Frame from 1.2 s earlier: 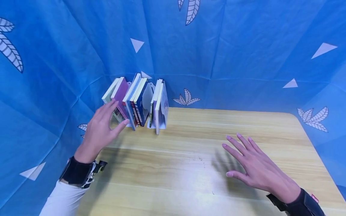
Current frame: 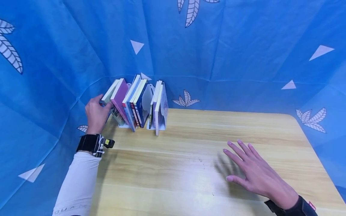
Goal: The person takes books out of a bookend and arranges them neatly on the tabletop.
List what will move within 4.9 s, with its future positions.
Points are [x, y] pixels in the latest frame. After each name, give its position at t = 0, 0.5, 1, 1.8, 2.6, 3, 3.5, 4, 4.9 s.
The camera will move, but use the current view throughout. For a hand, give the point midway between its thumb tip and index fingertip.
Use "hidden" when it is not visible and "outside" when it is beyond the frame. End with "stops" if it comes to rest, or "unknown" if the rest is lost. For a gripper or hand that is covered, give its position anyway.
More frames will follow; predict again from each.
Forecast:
light green book with sailing ship cover: [112, 101] [114, 102] [113, 107] [111, 115] [100, 129] [106, 135] [129, 137] [151, 146] [181, 163]
left hand: [101, 97] [103, 99] [101, 102] [93, 108] [69, 125] [74, 131] [99, 135] [124, 145] [157, 160]
right hand: [222, 164] [222, 165] [222, 165] [223, 167] [223, 167] [222, 166] [222, 162] [217, 163] [206, 169]

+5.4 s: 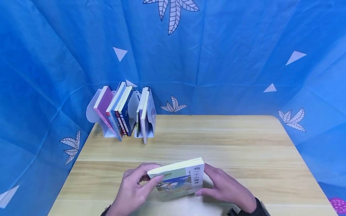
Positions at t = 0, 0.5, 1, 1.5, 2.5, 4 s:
light green book with sailing ship cover: [178, 179] [185, 178] [187, 169] [190, 146] [179, 119] [174, 124]
left hand: [158, 174] [165, 174] [167, 162] [168, 144] [161, 122] [115, 126]
right hand: [189, 181] [191, 181] [196, 176] [196, 152] [185, 124] [178, 127]

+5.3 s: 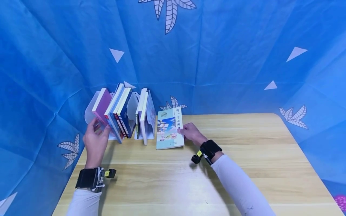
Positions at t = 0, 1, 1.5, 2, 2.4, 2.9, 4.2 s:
pink book: [103, 108] [103, 108] [102, 109] [102, 109] [102, 108] [101, 108] [94, 132]
left hand: [97, 120] [101, 119] [102, 119] [103, 120] [102, 122] [100, 121] [83, 144]
right hand: [174, 132] [174, 136] [174, 136] [175, 135] [177, 136] [182, 136] [194, 140]

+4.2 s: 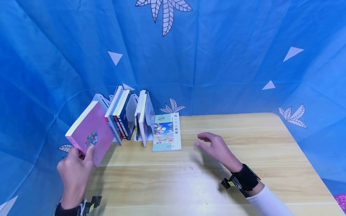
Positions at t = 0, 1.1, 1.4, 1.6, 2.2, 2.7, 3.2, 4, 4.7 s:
pink book: [93, 134] [147, 152] [161, 152] [167, 153] [172, 155] [173, 151] [185, 134] [191, 125] [195, 125]
left hand: [83, 146] [135, 159] [149, 159] [156, 159] [159, 158] [156, 155] [135, 144] [112, 137] [101, 128]
right hand: [193, 140] [186, 149] [181, 152] [180, 155] [182, 158] [183, 152] [191, 135] [196, 125] [201, 124]

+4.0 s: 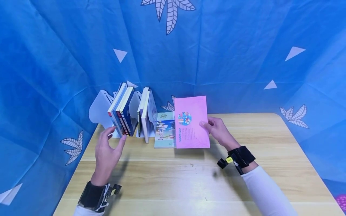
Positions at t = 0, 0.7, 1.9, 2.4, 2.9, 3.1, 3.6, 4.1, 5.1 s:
pink book: [192, 122] [197, 123] [197, 127] [196, 128] stops
left hand: [115, 132] [105, 123] [111, 118] [111, 118] [114, 119] [115, 119] [115, 120] [113, 120] [113, 123]
right hand: [197, 123] [202, 122] [200, 126] [200, 128] [201, 128] [202, 129] [202, 132] [203, 133] [214, 141]

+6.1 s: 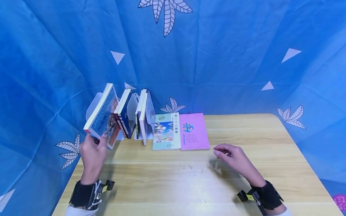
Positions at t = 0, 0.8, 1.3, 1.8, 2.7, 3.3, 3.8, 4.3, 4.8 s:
large blue and orange illustrated book: [105, 117] [94, 131] [102, 136] [118, 145] [157, 154] [175, 160] [183, 163] stops
left hand: [95, 130] [82, 146] [86, 153] [102, 158] [138, 161] [154, 166] [161, 168] [164, 167] [164, 161]
right hand: [211, 151] [211, 152] [211, 151] [209, 151] [200, 154] [194, 159] [193, 164] stops

